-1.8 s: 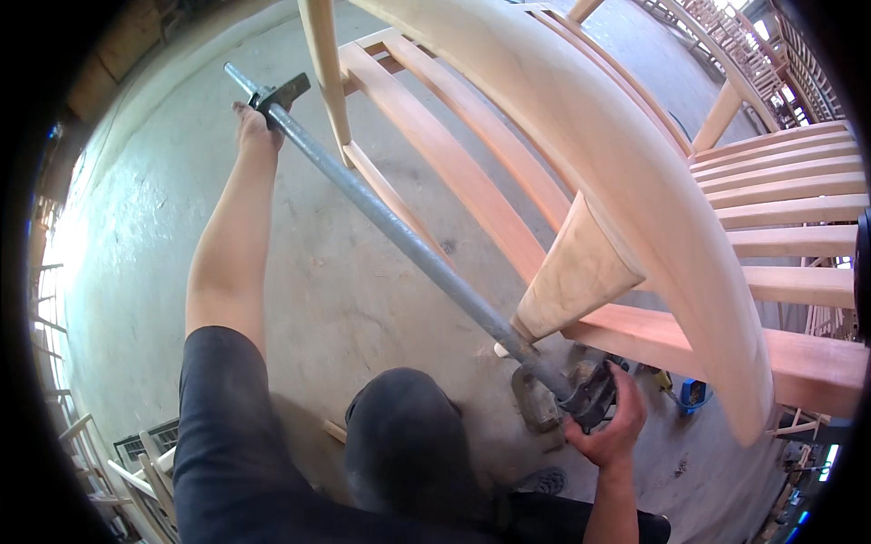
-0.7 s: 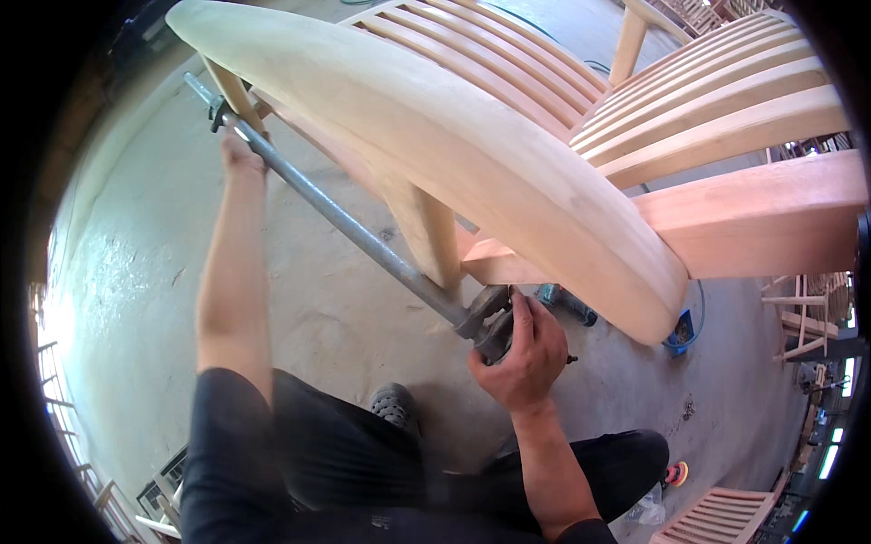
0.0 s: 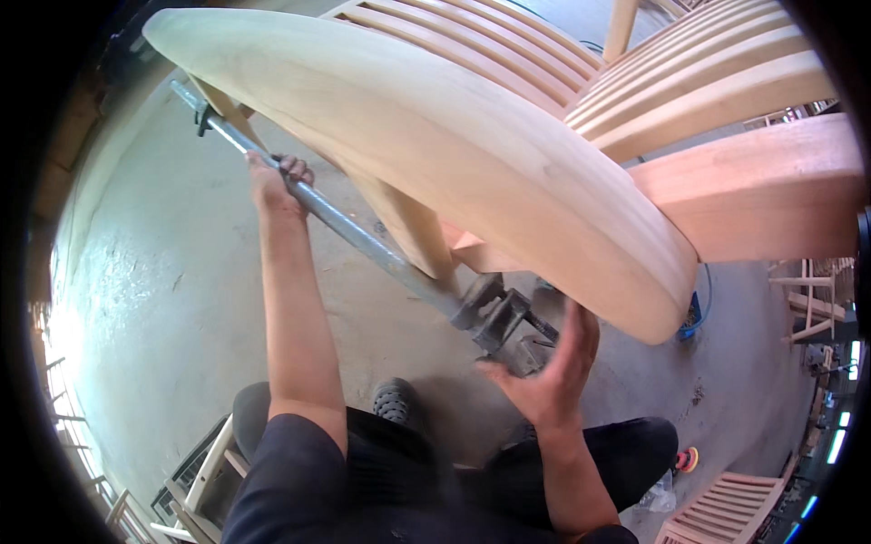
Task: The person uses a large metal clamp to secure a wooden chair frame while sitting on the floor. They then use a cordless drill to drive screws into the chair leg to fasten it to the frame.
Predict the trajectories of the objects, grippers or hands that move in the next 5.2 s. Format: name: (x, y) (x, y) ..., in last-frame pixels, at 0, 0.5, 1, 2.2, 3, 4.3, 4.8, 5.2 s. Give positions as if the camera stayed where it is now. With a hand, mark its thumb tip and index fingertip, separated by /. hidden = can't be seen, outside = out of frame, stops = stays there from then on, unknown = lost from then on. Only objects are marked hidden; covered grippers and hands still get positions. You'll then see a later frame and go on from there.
right hand: (491, 360)/(564, 299) (536, 399)/(547, 375) (571, 314)/(561, 316) (552, 392)/(544, 392) (535, 382)/(527, 382) (528, 343)/(517, 347) (539, 397)/(534, 393) (569, 344)/(563, 337)

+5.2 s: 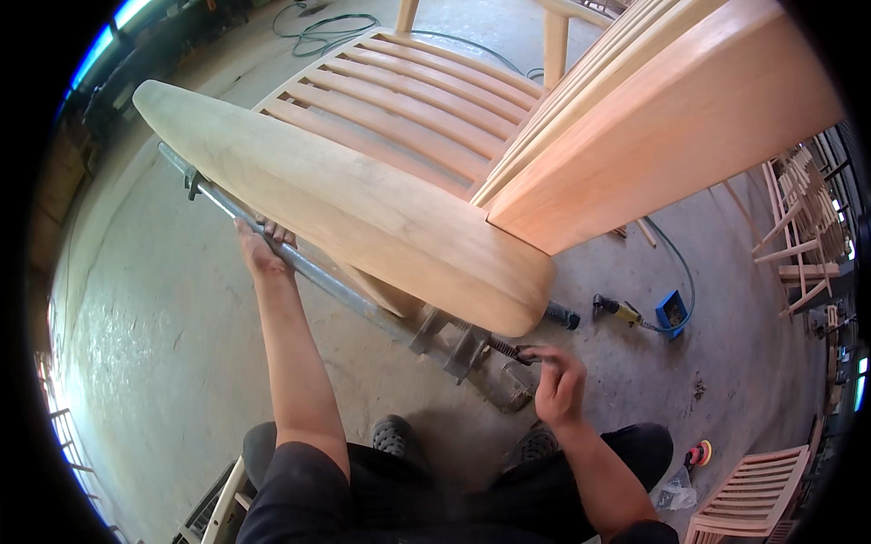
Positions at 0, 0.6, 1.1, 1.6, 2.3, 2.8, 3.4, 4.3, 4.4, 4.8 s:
long metal pipe clamp: (346, 295) (348, 296) (348, 299) (445, 344) (408, 366) (409, 347) (449, 348) (216, 213) (189, 193) (164, 131)
slatted wooden armchair: (463, 156) (463, 156) (463, 156) (463, 156) (463, 156) (463, 156) (427, 77) outside outside outside
left hand: (232, 217)/(261, 217) (255, 225)/(284, 222) (386, 287)/(372, 279) (371, 290)/(370, 285) (345, 303)/(348, 296) (356, 305)/(356, 296) (370, 303)/(359, 287) (181, 107)/(219, 147) (194, 85)/(213, 137) (199, 57)/(181, 111)
right hand: (534, 359)/(529, 354) (555, 307)/(526, 342) (543, 309)/(519, 330) (542, 304)/(516, 329) (558, 334)/(561, 333) (528, 241)/(514, 243) (513, 166)/(463, 166) (351, 40)/(348, 56) (336, 31)/(344, 61) (301, 19)/(317, 51)

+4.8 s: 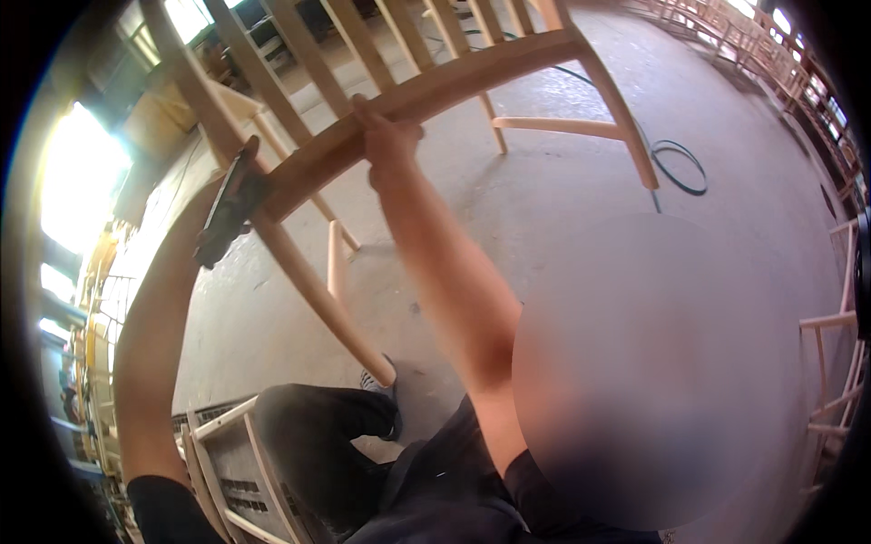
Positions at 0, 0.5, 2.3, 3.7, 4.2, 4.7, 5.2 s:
long metal pipe clamp: (231, 207) (220, 194) (272, 196) (221, 189) stops
slatted wooden armchair: (374, 75) (371, 72) (267, 211) (352, 105) (354, 106) (351, 108) (358, 106)
small metal screw: hidden hidden (416, 371) (288, 197) hidden hidden hidden
left hand: (248, 158)/(251, 179) (250, 138)/(255, 158) (267, 182)/(268, 158) (243, 160)/(255, 147) (255, 149)/(260, 146) (253, 154)/(261, 159) (243, 174)/(257, 138)
right hand: (347, 106)/(381, 123) (461, 265)/(474, 253) (421, 384)/(425, 376) (290, 212)/(296, 209) (288, 205)/(294, 202) (285, 198)/(299, 201) (291, 201)/(298, 194)

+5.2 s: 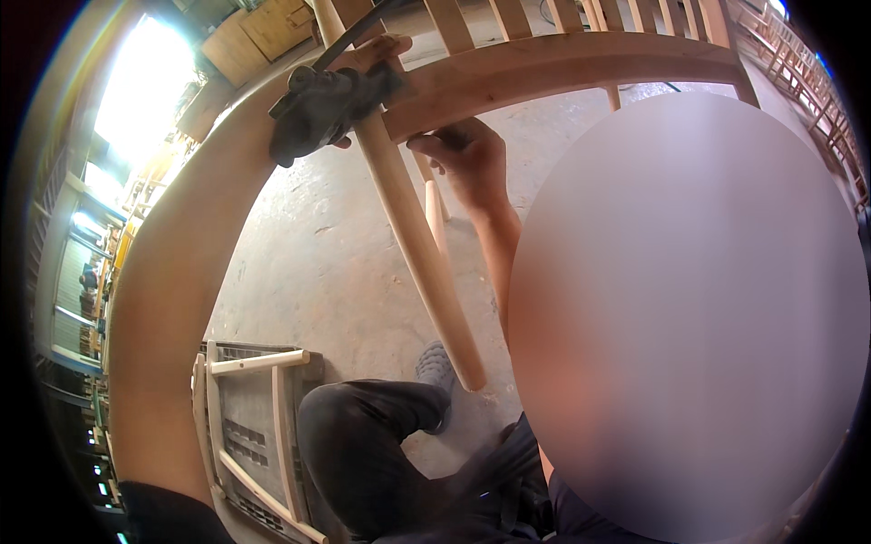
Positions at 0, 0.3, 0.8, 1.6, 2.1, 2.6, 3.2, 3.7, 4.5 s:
long metal pipe clamp: (327, 109) (319, 110) (310, 98) (304, 67) (316, 78) (321, 86) (317, 88) (315, 91) (313, 102)
slatted wooden armchair: (524, 57) (514, 57) (514, 50) (489, 83) (508, 54) (505, 47) (501, 50) stops
teal cordless drill: hidden hidden hidden (599, 423) (627, 347) (474, 226) (466, 220) (455, 220) (451, 228)
left hand: (363, 88)/(392, 52) (366, 77)/(384, 56) (368, 106)/(395, 62) (363, 56)/(366, 43) (390, 23)/(379, 60) (387, 14)/(393, 55) (397, 19)/(390, 58) (393, 20)/(392, 64) (393, 23)/(380, 71)
right hand: (416, 143)/(425, 137) (422, 136)/(423, 127) (408, 132)/(410, 124) (590, 453)/(622, 425) (598, 369)/(606, 353) (447, 249)/(466, 236) (435, 254)/(451, 231) (443, 239)/(455, 224) (445, 238)/(459, 202)

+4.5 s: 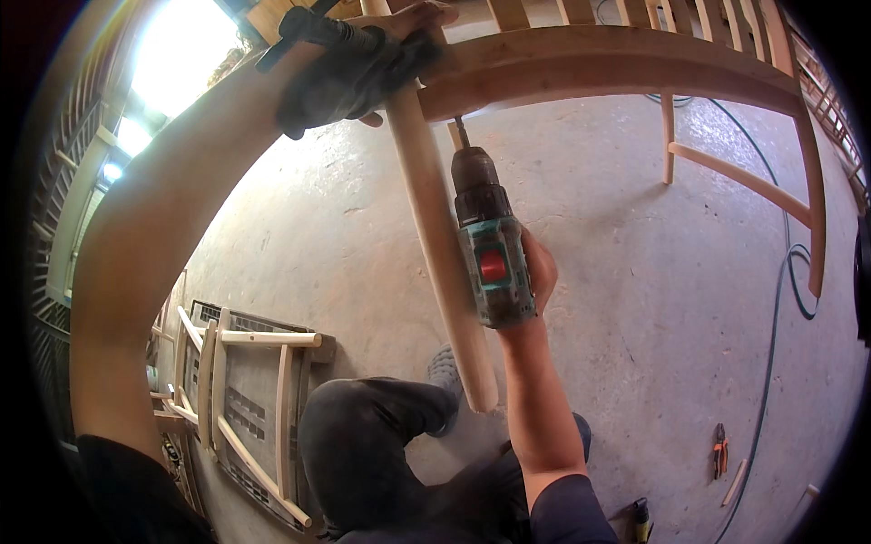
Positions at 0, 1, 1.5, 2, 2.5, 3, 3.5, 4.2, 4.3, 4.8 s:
long metal pipe clamp: (347, 79) (348, 97) (348, 144) (344, 156) (323, 187) (338, 184) (349, 216) (337, 231) (340, 223) (375, 216)
slatted wooden armchair: (572, 52) (584, 62) (607, 80) (611, 89) (590, 95) (589, 88) (586, 104) (582, 104) (582, 107) (629, 98)
teal cordless drill: (491, 252) (482, 255) (484, 277) (478, 285) (453, 302) (452, 292) (467, 300) (470, 300) (469, 301) (576, 349)
left hand: outside/(428, 52) (447, 27)/(441, 51) (460, 46)/(426, 93) (469, 66)/(433, 100) (427, 72)/(410, 108) (434, 68)/(428, 98) (455, 95)/(387, 106) (430, 82)/(395, 106) (428, 78)/(409, 110) (478, 99)/(383, 118)
right hand: (481, 246)/(501, 209) (484, 251)/(495, 241) (487, 265)/(500, 246) (488, 276)/(501, 256) (490, 283)/(495, 268) (490, 273)/(494, 260) (490, 276)/(495, 266) (491, 276)/(496, 264) (491, 278)/(496, 264) (583, 338)/(592, 323)

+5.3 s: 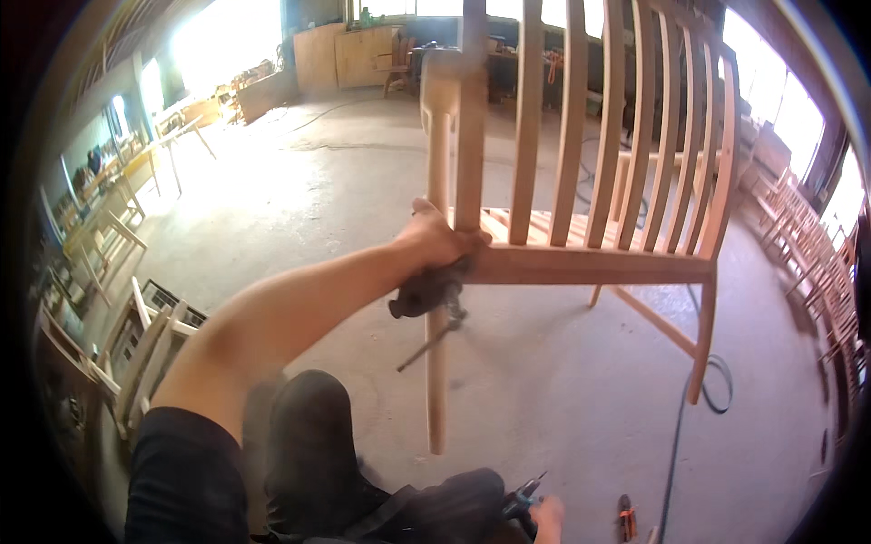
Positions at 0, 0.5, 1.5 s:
long metal pipe clamp: (429, 288) (436, 272) (311, 285)
slatted wooden armchair: (572, 224) (537, 204) (398, 273)
teal cordless drill: (520, 506) (466, 511) hidden
left hand: (486, 241)/(420, 218) (448, 240)/(427, 241) (318, 298)/(315, 298)
right hand: (536, 501)/(548, 494) (491, 52)/(507, 84) (370, 351)/(411, 310)

